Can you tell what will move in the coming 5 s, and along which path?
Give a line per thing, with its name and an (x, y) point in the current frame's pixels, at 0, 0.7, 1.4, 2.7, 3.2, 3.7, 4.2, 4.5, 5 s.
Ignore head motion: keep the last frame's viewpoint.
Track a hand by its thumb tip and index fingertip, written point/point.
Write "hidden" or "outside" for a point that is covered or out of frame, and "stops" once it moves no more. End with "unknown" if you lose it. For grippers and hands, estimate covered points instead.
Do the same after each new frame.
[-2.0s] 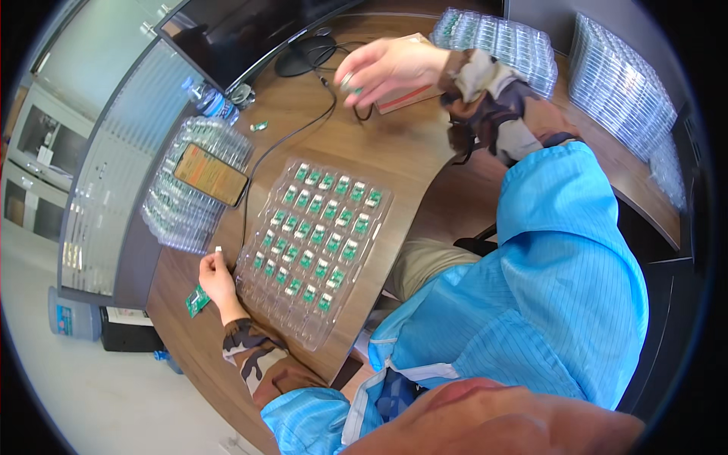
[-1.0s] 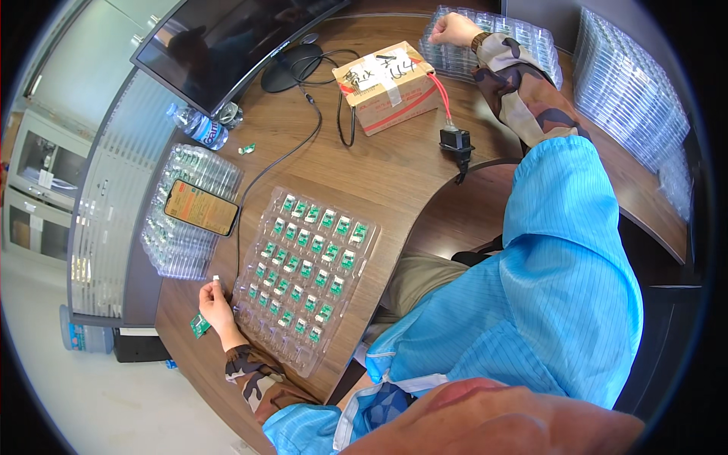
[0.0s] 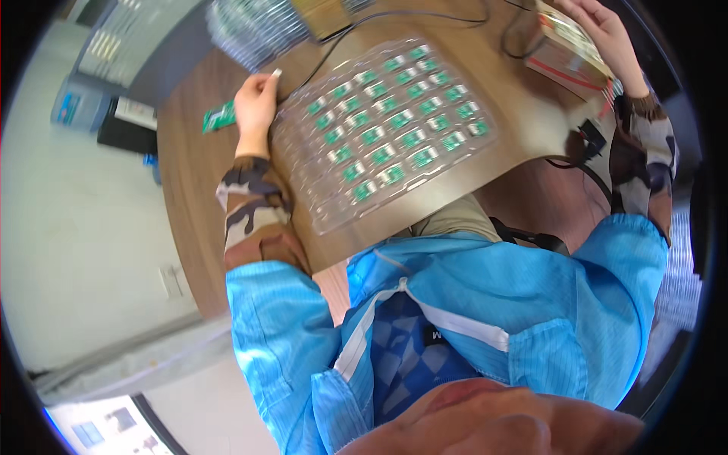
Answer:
small green circuit board: (316, 106) (308, 113) (285, 61) (277, 66) stops
right hand: (561, 7)/(562, 8) (323, 108)/(316, 103) (285, 51)/(286, 52) (295, 55)/(296, 45) (582, 129)/(588, 116) (586, 130)/(583, 123) stops

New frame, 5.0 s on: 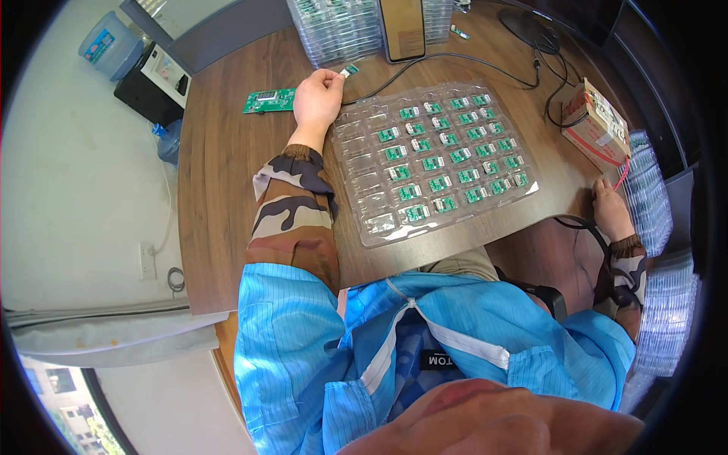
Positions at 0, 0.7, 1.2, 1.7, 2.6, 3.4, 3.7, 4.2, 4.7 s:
right hand: (599, 200)/(599, 192) (465, 60)/(468, 37) (419, 32)/(424, 12) (472, 90)/(473, 79) (480, 102)/(474, 82) (486, 92)/(480, 79) (496, 85)/(492, 78) (494, 85)/(489, 81) (492, 88)/(488, 84)

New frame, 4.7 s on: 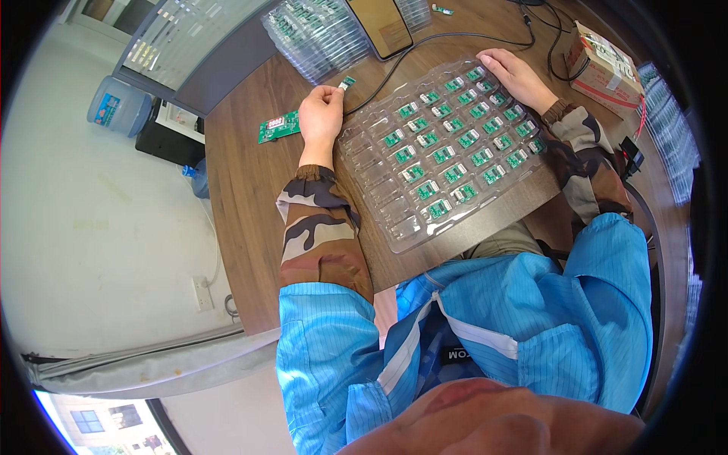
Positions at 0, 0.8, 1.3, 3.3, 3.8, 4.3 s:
right hand: (486, 59)/(482, 56) (596, 141)/(597, 118) (623, 145)/(620, 135) (611, 130)/(615, 136) stops

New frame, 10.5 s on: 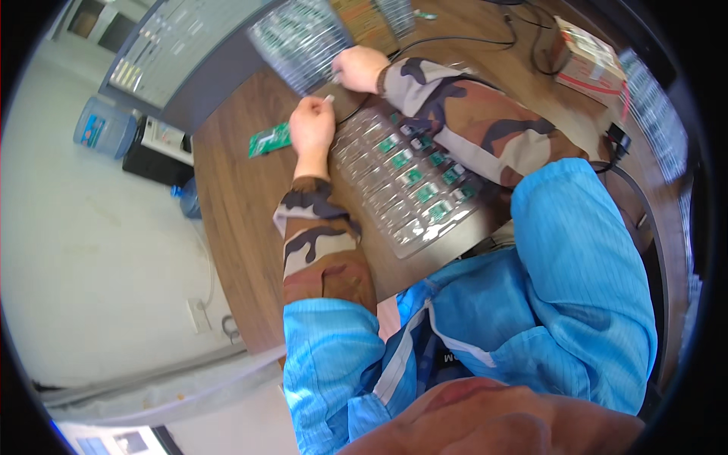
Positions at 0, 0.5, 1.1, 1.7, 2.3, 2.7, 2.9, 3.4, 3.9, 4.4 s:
small green circuit board: (337, 76) (495, 90) (660, 74) (636, 68) hidden hidden hidden hidden hidden hidden
small green circuit board: (388, 143) (388, 143) (388, 143) (388, 143) (388, 143) (388, 143) (388, 143) (380, 146) (343, 98) (337, 94)
white cable connector: (329, 99) (317, 107) (307, 112) (299, 117) (309, 110) (314, 105) (316, 104) (326, 96) stops
left hand: (327, 99)/(323, 106) (314, 107)/(311, 114) (303, 114)/(302, 122) (296, 118)/(296, 126) (307, 117)/(307, 120) (316, 106)/(309, 111) (319, 105)/(312, 109) (326, 99)/(318, 103) stops
right hand: (339, 78)/(337, 75) (502, 104)/(490, 96) unknown

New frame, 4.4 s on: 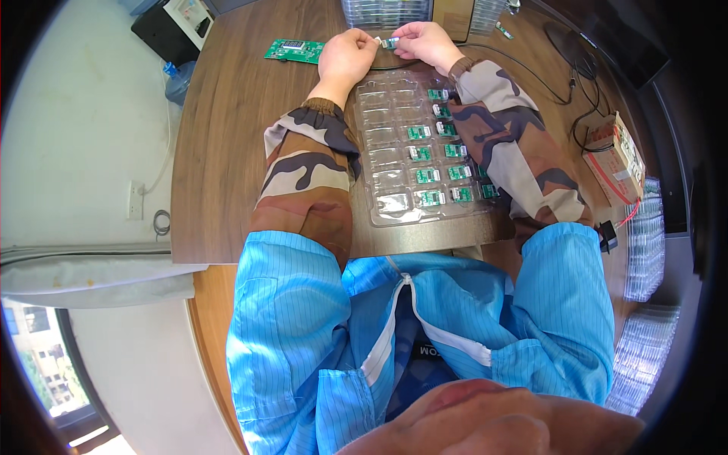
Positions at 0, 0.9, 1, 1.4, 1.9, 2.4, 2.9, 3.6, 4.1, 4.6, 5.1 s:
small green circuit board: (389, 44) (386, 34) (385, 35) (384, 39) (377, 36) (381, 35) (378, 36) (374, 37) (374, 43) stops
white cable connector: (378, 41) (379, 37) (379, 37) (378, 42) (369, 39) (373, 38) (370, 39) (366, 40) (366, 46) stops
left hand: (378, 43)/(367, 45) (374, 40)/(365, 42) (374, 40)/(365, 42) (375, 42)/(368, 45) (369, 42)/(362, 44) (371, 41)/(365, 43) (368, 41)/(361, 43) (365, 41)/(358, 44) (364, 47)/(358, 51) stops
right hand: (395, 41)/(391, 39) (388, 32)/(385, 31) (386, 32)/(385, 31) (385, 36)/(383, 35) (507, 120)/(503, 110) (599, 230)/(605, 218) (602, 228)/(602, 224) (601, 228)/(601, 220) (597, 237)/(598, 223) (546, 103)/(552, 81) (453, 26)/(465, 4)

